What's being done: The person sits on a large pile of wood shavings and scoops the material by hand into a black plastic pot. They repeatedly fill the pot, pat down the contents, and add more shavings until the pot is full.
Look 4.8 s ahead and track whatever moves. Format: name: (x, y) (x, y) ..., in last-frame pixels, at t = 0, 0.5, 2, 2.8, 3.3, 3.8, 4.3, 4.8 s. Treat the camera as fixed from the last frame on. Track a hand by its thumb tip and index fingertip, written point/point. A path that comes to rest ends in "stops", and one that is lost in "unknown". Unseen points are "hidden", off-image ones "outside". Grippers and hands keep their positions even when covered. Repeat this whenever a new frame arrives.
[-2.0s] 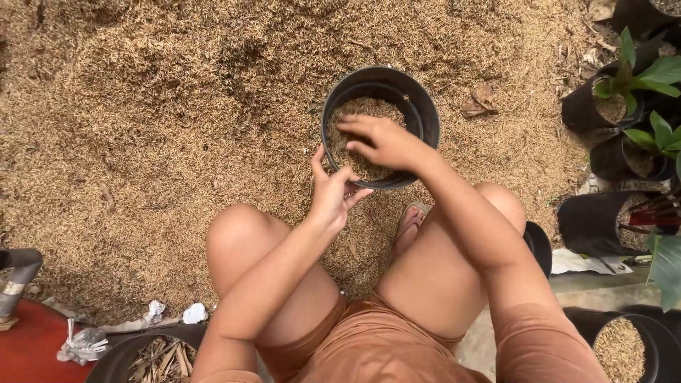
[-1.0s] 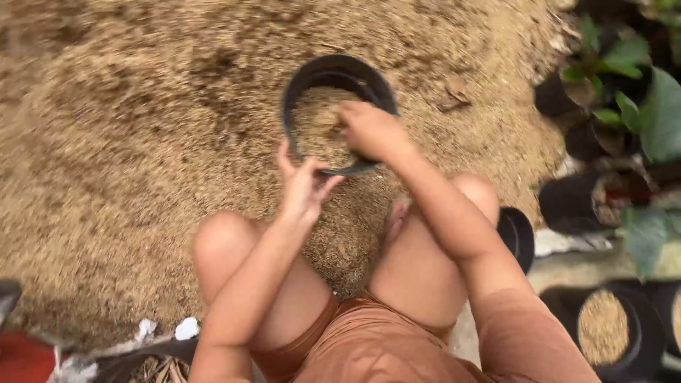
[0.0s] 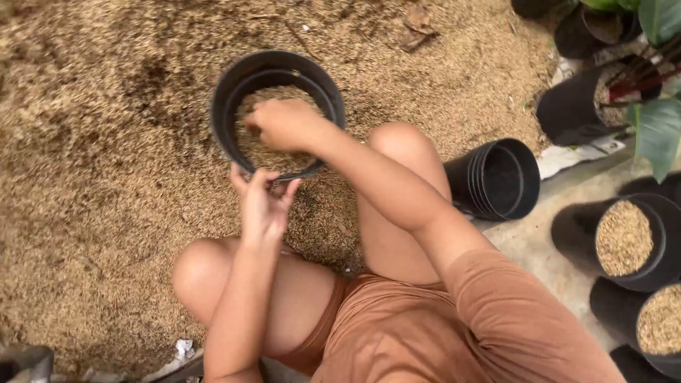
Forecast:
black plastic pot: (277, 116) (275, 135) (265, 137) (264, 137) (271, 128) (283, 135) (271, 127) (283, 133)
left hand: (274, 173)/(235, 158) (267, 190)/(235, 165) (257, 192)/(222, 164) (270, 191)/(234, 170) (272, 188)/(242, 170) (277, 191)/(244, 167) (271, 195)/(231, 171) (272, 198)/(234, 167)
right hand: (270, 129)/(260, 123) (271, 124)/(258, 116) (292, 156)/(296, 160) (264, 135)/(263, 119) (248, 135)/(236, 131) (251, 156)/(243, 161) (250, 176)/(251, 179) (268, 127)/(288, 132)

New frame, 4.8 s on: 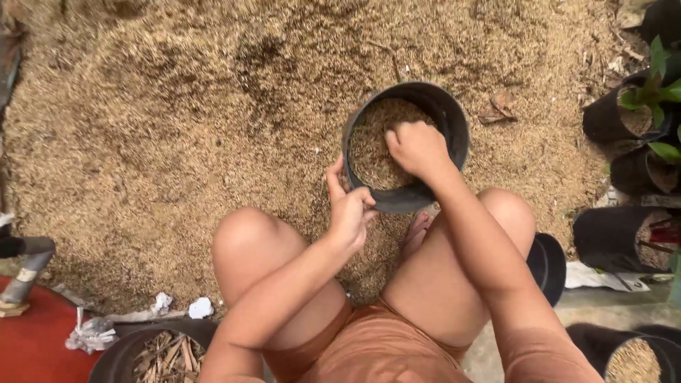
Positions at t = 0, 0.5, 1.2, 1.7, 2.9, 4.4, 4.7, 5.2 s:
black plastic pot: (405, 147) (391, 149) (408, 167) (407, 167) (385, 157) (395, 162) stops
left hand: (370, 197)/(343, 157) (371, 198)/(340, 166) (377, 213)/(353, 180) (375, 215)/(354, 177) (366, 208)/(338, 176) (373, 211)/(345, 175) stops
right hand: (389, 136)/(395, 147) (396, 137)/(398, 151) (388, 148)/(386, 155) (390, 151)/(378, 147) (401, 154)/(390, 153) (393, 173)/(415, 165) (390, 179)/(406, 180) (374, 165)/(377, 182)

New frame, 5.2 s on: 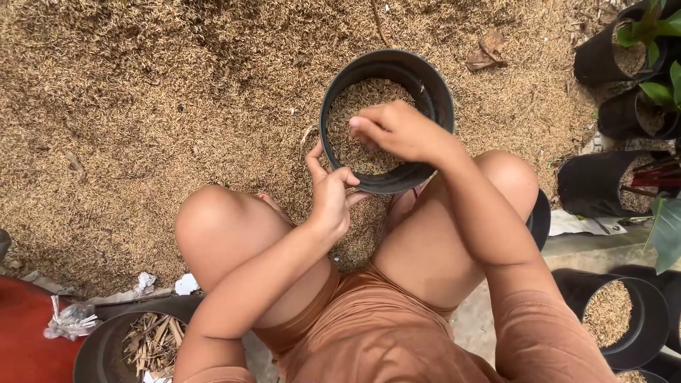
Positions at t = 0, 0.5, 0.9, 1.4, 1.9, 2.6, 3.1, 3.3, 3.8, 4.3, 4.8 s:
black plastic pot: (386, 121) (395, 133) (392, 135) (393, 139) (350, 137) (335, 176) (321, 167) (322, 169) (324, 169) (329, 163) (328, 165)
left hand: (356, 180)/(326, 141) (360, 184)/(332, 146) (361, 185)/(330, 148) (360, 189)/(333, 147) (333, 173)/(309, 144) (305, 151)/(307, 125) (329, 166)/(300, 154) (325, 173)/(307, 159) (318, 165)/(315, 157) (321, 161)/(315, 149) (327, 153)/(326, 150)
right hand: (356, 125)/(361, 145) (361, 102)/(371, 142) (343, 118)/(350, 143) (368, 126)/(363, 122) (371, 118)/(367, 106) (350, 155)/(351, 129) (356, 155)/(357, 146) (358, 155)/(359, 146) (360, 156)/(360, 148) (365, 148)/(364, 142) (362, 150)/(364, 145)

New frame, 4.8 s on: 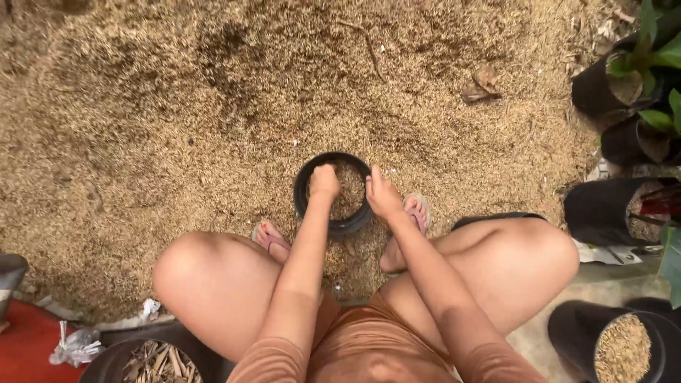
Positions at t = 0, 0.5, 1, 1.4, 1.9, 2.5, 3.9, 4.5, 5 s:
black plastic pot: (333, 194) (335, 192) (338, 207) stops
left hand: (334, 181)/(334, 178) (352, 182)/(352, 175) (312, 185)/(308, 171) (308, 187)/(311, 170) (303, 188)/(307, 168) (307, 186)/(310, 168) (306, 185)/(309, 164) (303, 191)/(309, 165) (308, 192)/(313, 172)
right hand: (366, 179)/(368, 175) (364, 175)/(365, 171) (393, 176)/(394, 183) (402, 128)/(386, 133) (420, 114)/(391, 108) (443, 112)/(416, 110) (369, 135)/(360, 150) (320, 144)/(331, 103) (320, 164)/(320, 128)

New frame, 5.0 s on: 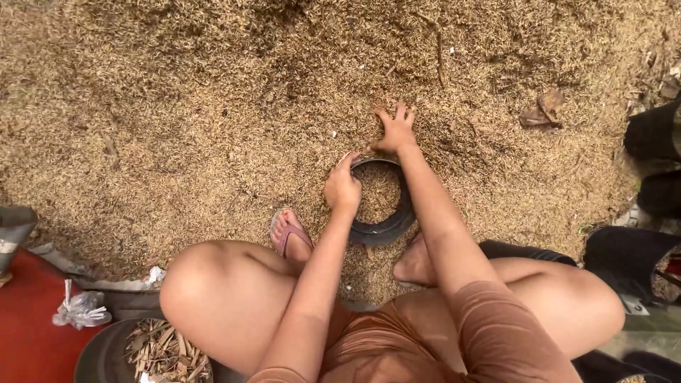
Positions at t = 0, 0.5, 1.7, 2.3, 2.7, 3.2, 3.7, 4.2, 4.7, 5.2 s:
black plastic pot: (378, 200) (382, 199) (370, 192) (374, 191) (374, 193) (379, 192) (379, 193) (381, 191) (386, 191) (387, 189)
left hand: (348, 177)/(358, 156) (348, 177)/(353, 147) (350, 167)/(349, 145) (352, 168)/(348, 144) (353, 166)/(346, 141) (354, 168)/(347, 140) (353, 167)/(350, 141) (349, 171)/(359, 150) (357, 174)/(372, 149) (348, 170)/(360, 141)
right hand: (367, 148)/(375, 109) (385, 125)/(396, 105) (372, 196)/(379, 180) (377, 185)/(383, 171) (382, 192)/(389, 183) (366, 191)/(365, 180) (377, 184)/(380, 178) (375, 183)/(379, 177) (379, 138)/(377, 134) (379, 37)/outside

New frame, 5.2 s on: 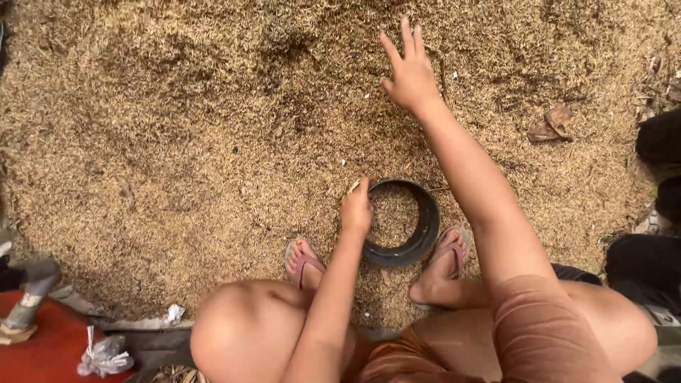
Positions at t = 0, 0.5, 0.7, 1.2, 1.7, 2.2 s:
left hand: (359, 204)/(370, 175) (361, 202)/(369, 173) (363, 203)/(372, 173) (371, 199)/(376, 171) (378, 196)/(382, 179) (379, 194)/(380, 183)
right hand: (384, 78)/(381, 34) (328, 57)/(361, 18) (349, 100)/(370, 57) (372, 129)/(371, 106) (413, 186)/(441, 177) (426, 216)/(432, 211)

